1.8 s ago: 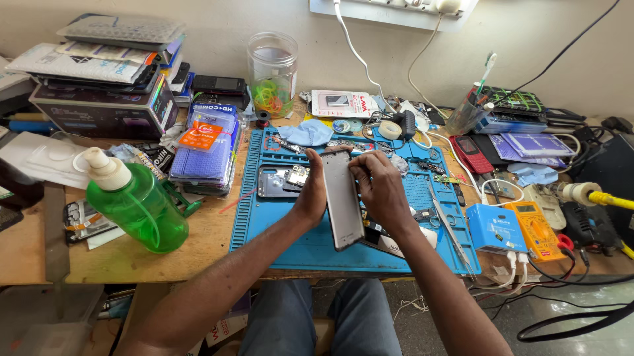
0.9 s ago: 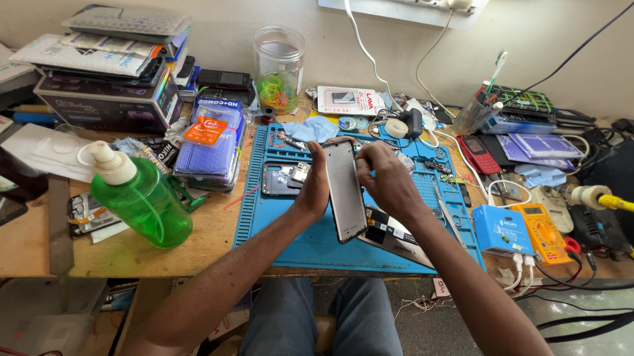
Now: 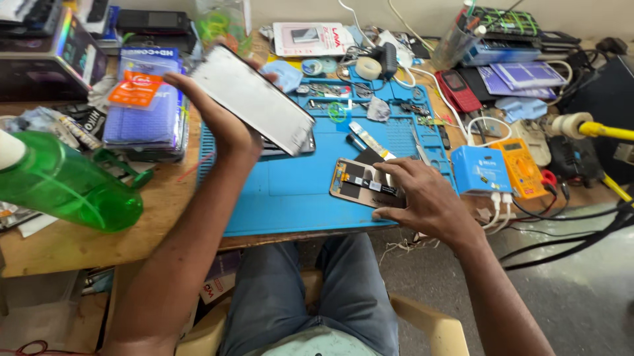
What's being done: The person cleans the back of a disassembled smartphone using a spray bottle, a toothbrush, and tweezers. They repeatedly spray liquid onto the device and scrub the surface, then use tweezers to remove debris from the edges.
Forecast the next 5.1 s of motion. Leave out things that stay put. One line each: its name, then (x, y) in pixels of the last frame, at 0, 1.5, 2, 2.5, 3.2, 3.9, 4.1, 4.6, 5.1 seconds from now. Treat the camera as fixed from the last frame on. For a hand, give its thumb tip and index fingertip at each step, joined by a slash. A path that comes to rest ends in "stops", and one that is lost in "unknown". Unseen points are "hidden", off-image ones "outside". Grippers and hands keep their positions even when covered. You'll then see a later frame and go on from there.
phone frame with silver plate and black rim: (253, 99) (323, 197) stops
phone display panel with metallic back: (374, 186) (406, 182) (349, 95) (348, 51) (348, 52) stops
left hand: (168, 84)/(230, 49) (289, 235)/(279, 164) (313, 112)/(320, 103) (310, 87)/(325, 81) (312, 91)/(325, 91) (312, 92)/(325, 90) (312, 94)/(324, 93) (312, 94)/(322, 96) (314, 96)/(320, 99)
right hand: (378, 215)/(380, 165) (423, 156)/(413, 152) (441, 56)/(412, 53) (345, 90)/(348, 70) (346, 92)/(350, 71) (347, 91)/(348, 71) (347, 92)/(350, 71) (345, 93)/(349, 73) (341, 94)/(345, 74)

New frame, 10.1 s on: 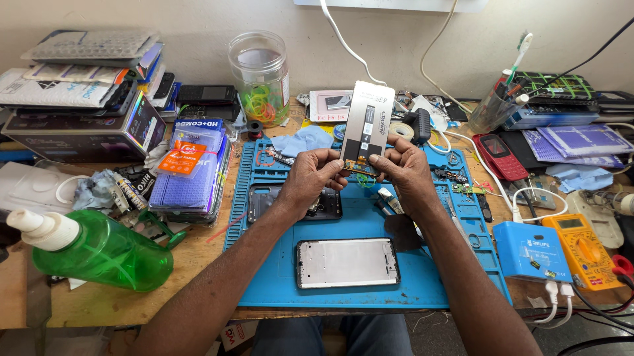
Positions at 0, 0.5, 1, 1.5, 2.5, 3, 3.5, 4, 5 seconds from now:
phone display panel with metallic back: (368, 128) (366, 128) (363, 129) (325, 138) (230, 313) hidden hidden hidden hidden
small black square sheet: (402, 231) (402, 231) (402, 231) (402, 231) (402, 231) (402, 231) (402, 231) (381, 218) (436, 220)
left hand: (342, 161)/(348, 165) (343, 163)/(346, 167) (342, 157)/(345, 166) (333, 153)/(347, 157) (219, 322)/(230, 304) (268, 275)/(271, 266) (277, 347)/(272, 308) (302, 288)/(291, 231) (300, 281)/(289, 231)
right hand: (371, 160)/(375, 139) (369, 160)/(372, 140) (373, 156)/(371, 141) (351, 176)/(350, 150) unknown

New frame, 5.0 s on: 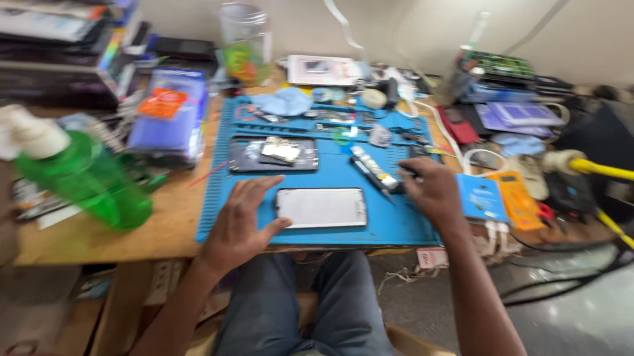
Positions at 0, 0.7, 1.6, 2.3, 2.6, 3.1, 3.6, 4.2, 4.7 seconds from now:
long metal tweezers: hidden hidden (426, 191) (419, 232) (427, 245) (449, 250) (418, 250) (435, 230) (426, 244)
small black square sheet: (411, 173) (413, 147) stops
left hand: (287, 223)/(278, 177) (291, 228)/(280, 174) (289, 234)/(282, 181) (333, 226)/(346, 199) (342, 219)/(355, 201) (370, 248)/(369, 240) (336, 229)/(348, 193) (316, 228)/(320, 187) (317, 253)/(307, 255)
right hand: (398, 173)/(399, 162) (370, 180)/(370, 167) (440, 215)/(438, 195) (409, 231)/(409, 218) (419, 241)/(420, 233) (443, 245)/(444, 234) (405, 243)/(407, 234) (419, 221)/(414, 213) (395, 235)/(387, 232)

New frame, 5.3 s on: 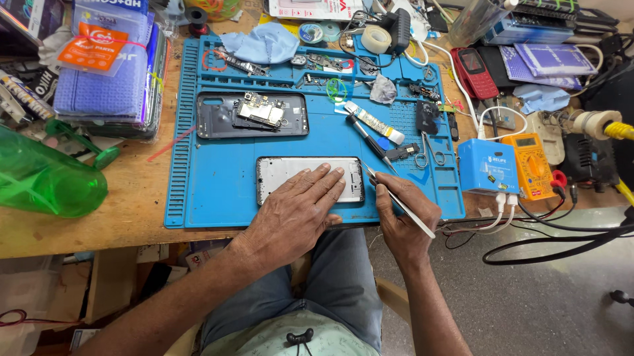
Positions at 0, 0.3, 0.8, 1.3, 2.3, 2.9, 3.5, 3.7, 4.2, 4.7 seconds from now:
left hand: (342, 222)/(340, 182) (342, 222)/(341, 183) (343, 219)/(341, 181) (339, 189)/(346, 165) (336, 186)/(353, 164) (344, 171)/(343, 159) (352, 153)/(347, 153) (356, 158)/(355, 155) (357, 151)/(348, 151) (353, 149)/(344, 149)
right hand: (380, 187)/(380, 175) (376, 187)/(377, 175) (370, 191)/(373, 178) (371, 190)/(374, 177) (373, 188)/(377, 174) (375, 188)/(379, 176) (380, 188)/(384, 174) (388, 187)/(392, 174) stops

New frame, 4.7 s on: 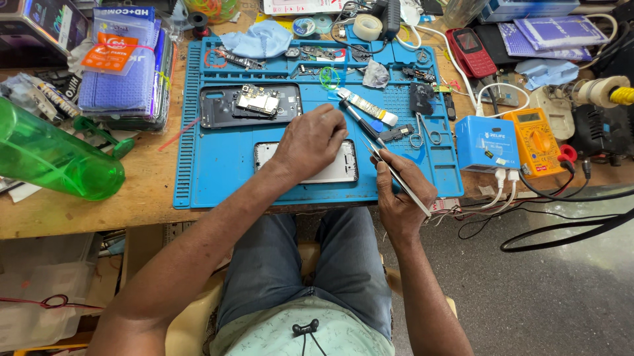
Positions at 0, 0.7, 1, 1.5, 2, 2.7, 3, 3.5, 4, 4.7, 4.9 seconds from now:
long metal tweezers: (399, 178) (394, 178) (358, 191) (328, 191) (303, 198) (303, 199) (307, 197) (335, 195) (296, 153) (307, 130) (340, 116)
thin white adhesive strip: (345, 140) (293, 117) (255, 133) (209, 163) (168, 189) hidden hidden hidden hidden hidden hidden
left hand: (345, 131)/(337, 132) (292, 94)/(294, 106) (233, 91)/(242, 99) (185, 111)/(193, 118) (267, 202)/(244, 158) (271, 160)/(264, 153) (272, 156)/(265, 157) (276, 156)/(272, 143) (263, 163)/(254, 138) (261, 165)/(261, 154) (264, 165)/(263, 162)
right hand: (381, 164)/(384, 152) (377, 164)/(378, 152) (338, 179)/(339, 164) (307, 185)/(307, 167) (287, 190)/(285, 172) (287, 190)/(284, 171) (289, 188)/(288, 169) (312, 179)/(314, 160) (282, 155)/(277, 143) (292, 140)/(293, 135) (316, 121)/(323, 121)

